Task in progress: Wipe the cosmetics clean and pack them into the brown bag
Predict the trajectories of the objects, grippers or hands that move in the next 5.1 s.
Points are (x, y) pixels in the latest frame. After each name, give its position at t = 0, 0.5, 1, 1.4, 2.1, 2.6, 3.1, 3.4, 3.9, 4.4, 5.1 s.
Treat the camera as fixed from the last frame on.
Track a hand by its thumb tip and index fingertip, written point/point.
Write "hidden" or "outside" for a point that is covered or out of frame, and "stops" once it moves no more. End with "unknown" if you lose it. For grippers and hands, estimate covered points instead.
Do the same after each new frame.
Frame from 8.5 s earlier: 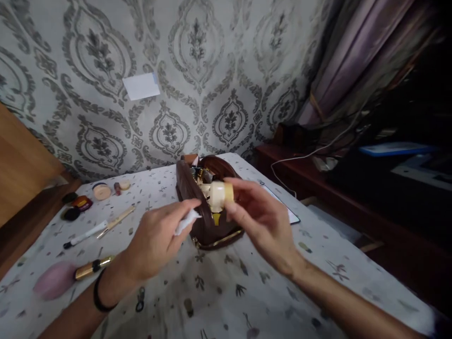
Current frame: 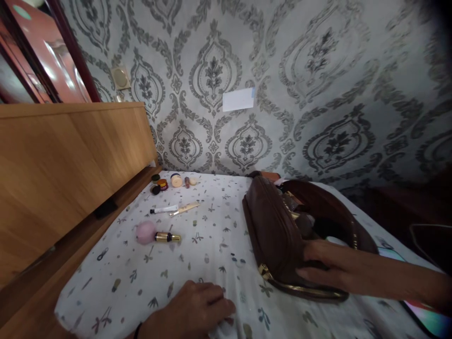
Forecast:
white wipe: (226, 325) (215, 325) (186, 285) (165, 242) (169, 208) (169, 208) (170, 229) (171, 245) (190, 261) (201, 261) (205, 258)
gold and black cosmetic bottle: (168, 237) (168, 237) (168, 237) (168, 237) (168, 237) (168, 237) (168, 237) (177, 243) (197, 256) (209, 266) (212, 258)
white tube with black cap: (164, 209) (164, 209) (164, 209) (164, 209) hidden hidden (177, 217) (173, 218) stops
left hand: outside/(229, 313) (207, 333)/(220, 316) (185, 284)/(192, 280) (167, 242)/(173, 241) (169, 207)/(171, 202) (168, 212)/(166, 205) (172, 219)/(176, 216) (172, 246)/(176, 239) (198, 255)/(203, 244) (211, 242)/(202, 252) (219, 260)/(215, 241)

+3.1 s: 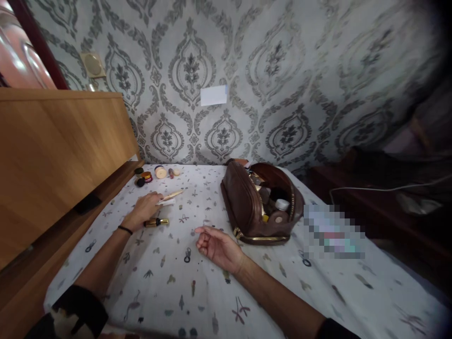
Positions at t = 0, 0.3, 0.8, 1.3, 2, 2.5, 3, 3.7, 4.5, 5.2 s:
white wipe: (160, 214) (162, 227) (181, 232) (190, 230) (193, 227) (179, 216) (189, 226) (184, 221) (193, 235) (187, 234)
gold and black cosmetic bottle: (157, 222) (166, 224) (187, 227) (197, 233) (199, 226) (192, 235) (195, 238) (194, 239) (210, 230) (206, 227)
left hand: (161, 204)/(164, 202) (164, 227)/(166, 222) (188, 226)/(191, 218) (197, 214)/(190, 224) (205, 227)/(200, 214) (188, 207)/(188, 225) (200, 221)/(194, 224) (193, 213)/(199, 228) (198, 214)/(197, 233) (200, 216)/(197, 220)
right hand: (204, 228)/(196, 231) (206, 230)/(197, 233) (203, 245)/(194, 229) (200, 243)/(198, 238) (204, 231)/(198, 239) (192, 247)/(197, 242) (196, 240)/(194, 239) (193, 247)/(193, 245) (201, 234)/(204, 227) (213, 223)/(205, 225)

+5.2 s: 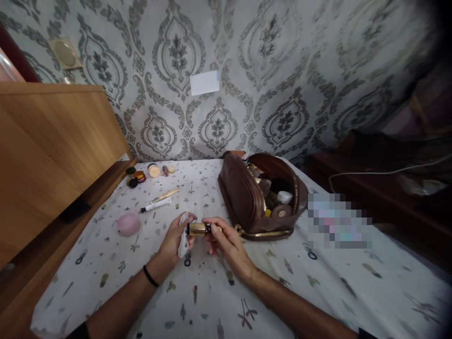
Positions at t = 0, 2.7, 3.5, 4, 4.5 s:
white wipe: (184, 238) hidden hidden hidden (252, 184)
gold and black cosmetic bottle: (203, 229) hidden (307, 175) (307, 177) (306, 179)

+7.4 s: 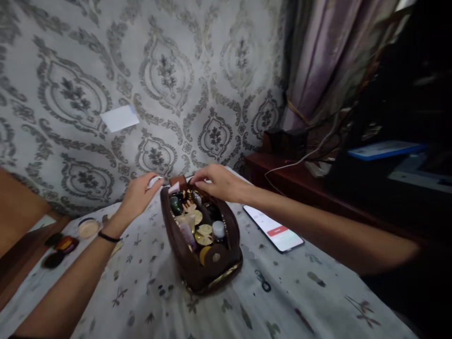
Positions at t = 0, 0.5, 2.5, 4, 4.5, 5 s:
white wipe: (154, 182) (150, 274) (103, 247) (110, 329) (126, 320) (114, 322)
beige jar with navy cap: (88, 228) (88, 228) (119, 245) (132, 296) (142, 280) (139, 289)
left hand: (166, 182)/(165, 184) (146, 280)/(150, 269) (119, 241)/(116, 230) (98, 279)/(125, 280) (120, 311)/(118, 274) (113, 311)/(108, 273)
right hand: (199, 184)/(190, 187) (140, 338)/outside outside (124, 304)/(131, 286) (125, 311)/(147, 270) (132, 316)/(138, 282)

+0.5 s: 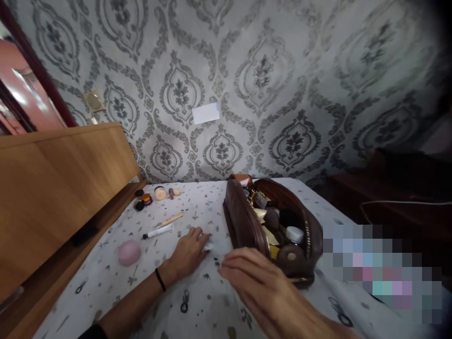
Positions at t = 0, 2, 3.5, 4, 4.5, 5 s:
white wipe: (208, 246) (181, 209) (187, 266) (196, 267) (191, 263) (177, 252)
beige jar with navy cap: (160, 192) (189, 213) (199, 254) (205, 247) (203, 252) (204, 253)
left hand: (205, 249)/(208, 243) (194, 209)/(189, 201) (184, 229)/(195, 240) (195, 258)/(190, 233) (190, 255)/(189, 228) (175, 233)/(183, 221)
right hand: (234, 279)/(212, 280) (184, 298)/(176, 286) (204, 254)/(201, 246) (199, 261)/(213, 241) (200, 267)/(206, 246) (209, 254)/(204, 247)

